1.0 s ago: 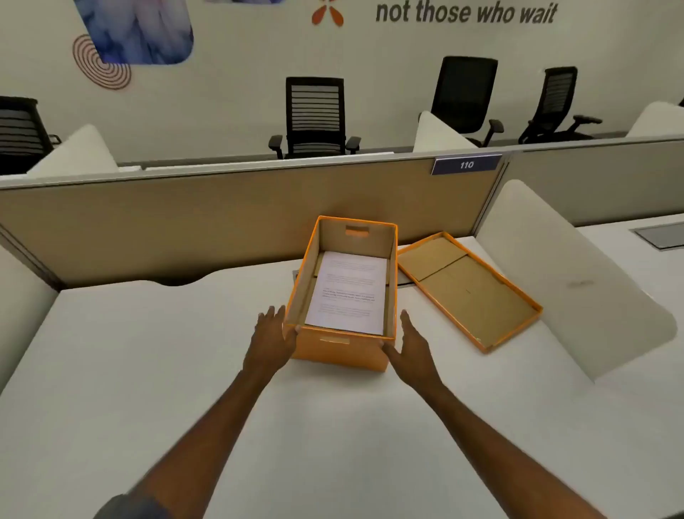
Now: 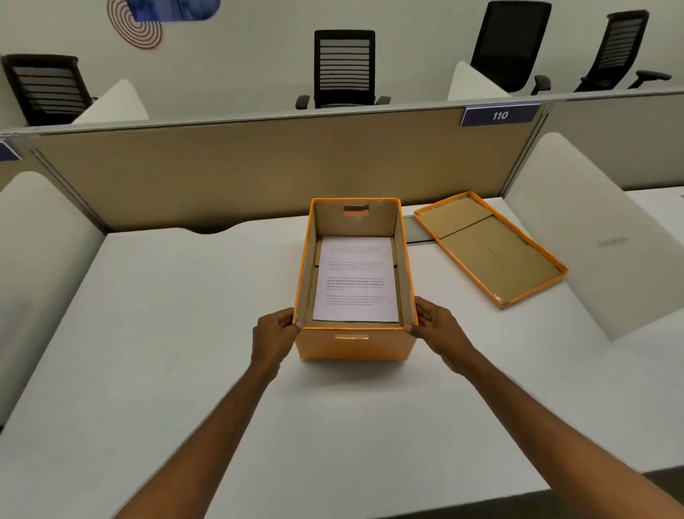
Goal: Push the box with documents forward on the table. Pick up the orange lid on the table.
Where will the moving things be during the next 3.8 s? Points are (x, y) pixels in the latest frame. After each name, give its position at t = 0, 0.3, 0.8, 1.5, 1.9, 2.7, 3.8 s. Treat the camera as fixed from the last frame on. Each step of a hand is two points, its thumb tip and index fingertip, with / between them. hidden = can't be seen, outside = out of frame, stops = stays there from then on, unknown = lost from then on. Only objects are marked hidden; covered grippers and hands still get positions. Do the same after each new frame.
orange cardboard box with documents: (355, 278) (346, 311) (344, 311) (344, 355) stops
orange box lid: (489, 247) (489, 247) (489, 247) (489, 247) (489, 247) (483, 264) (489, 235)
left hand: (300, 325)/(307, 312) (286, 375)/(293, 362) (303, 373)/(276, 350) (505, 318)/(494, 284) (524, 305)/(515, 281) (493, 297)/(458, 291) (487, 294)/(462, 252)
right hand: (402, 328)/(399, 299) (396, 372)/(393, 340) (409, 367)/(424, 335) (525, 311)/(531, 290) (537, 304)/(535, 286) (535, 294)/(551, 276) (573, 293)/(573, 266)

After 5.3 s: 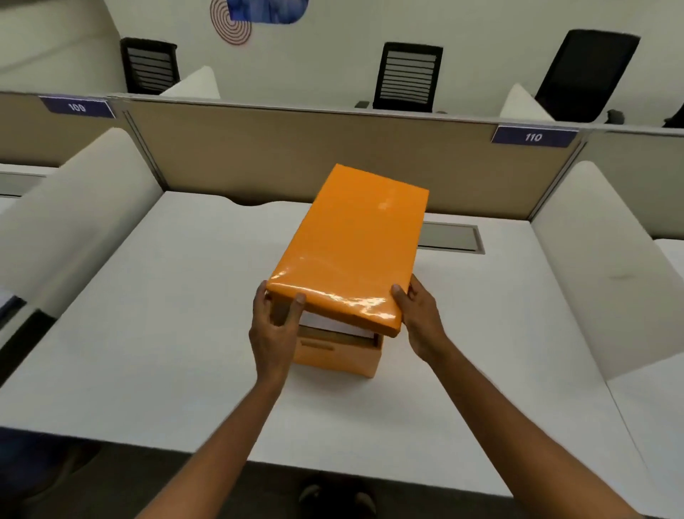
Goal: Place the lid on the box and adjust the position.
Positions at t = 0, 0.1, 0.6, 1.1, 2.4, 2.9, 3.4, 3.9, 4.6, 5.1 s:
orange cardboard box with documents: (333, 337) (333, 337) (333, 337) (333, 337) (333, 337) (333, 337) (342, 312) (334, 310) (216, 244) (176, 223)
orange box lid: (353, 246) (343, 258) (338, 267) (338, 268) (342, 285) (335, 270) (333, 272) (324, 275) (189, 207) (146, 184)
left hand: (302, 301)/(268, 281) (297, 317)/(266, 300) (278, 329)/(264, 316) (271, 316)/(264, 309) (342, 227)/(332, 206) (288, 272)/(278, 262) (281, 313)/(279, 304) (272, 323)/(270, 311) (125, 245)/(131, 239) (85, 219)/(95, 221)
right hand: (394, 285)/(396, 272) (387, 291)/(392, 279) (371, 302)/(387, 280) (370, 314)/(382, 294) (355, 234)/(378, 216) (364, 295)/(390, 288) (362, 330)/(371, 324) (355, 334)/(362, 325) (206, 255)/(219, 249) (158, 229)/(168, 224)

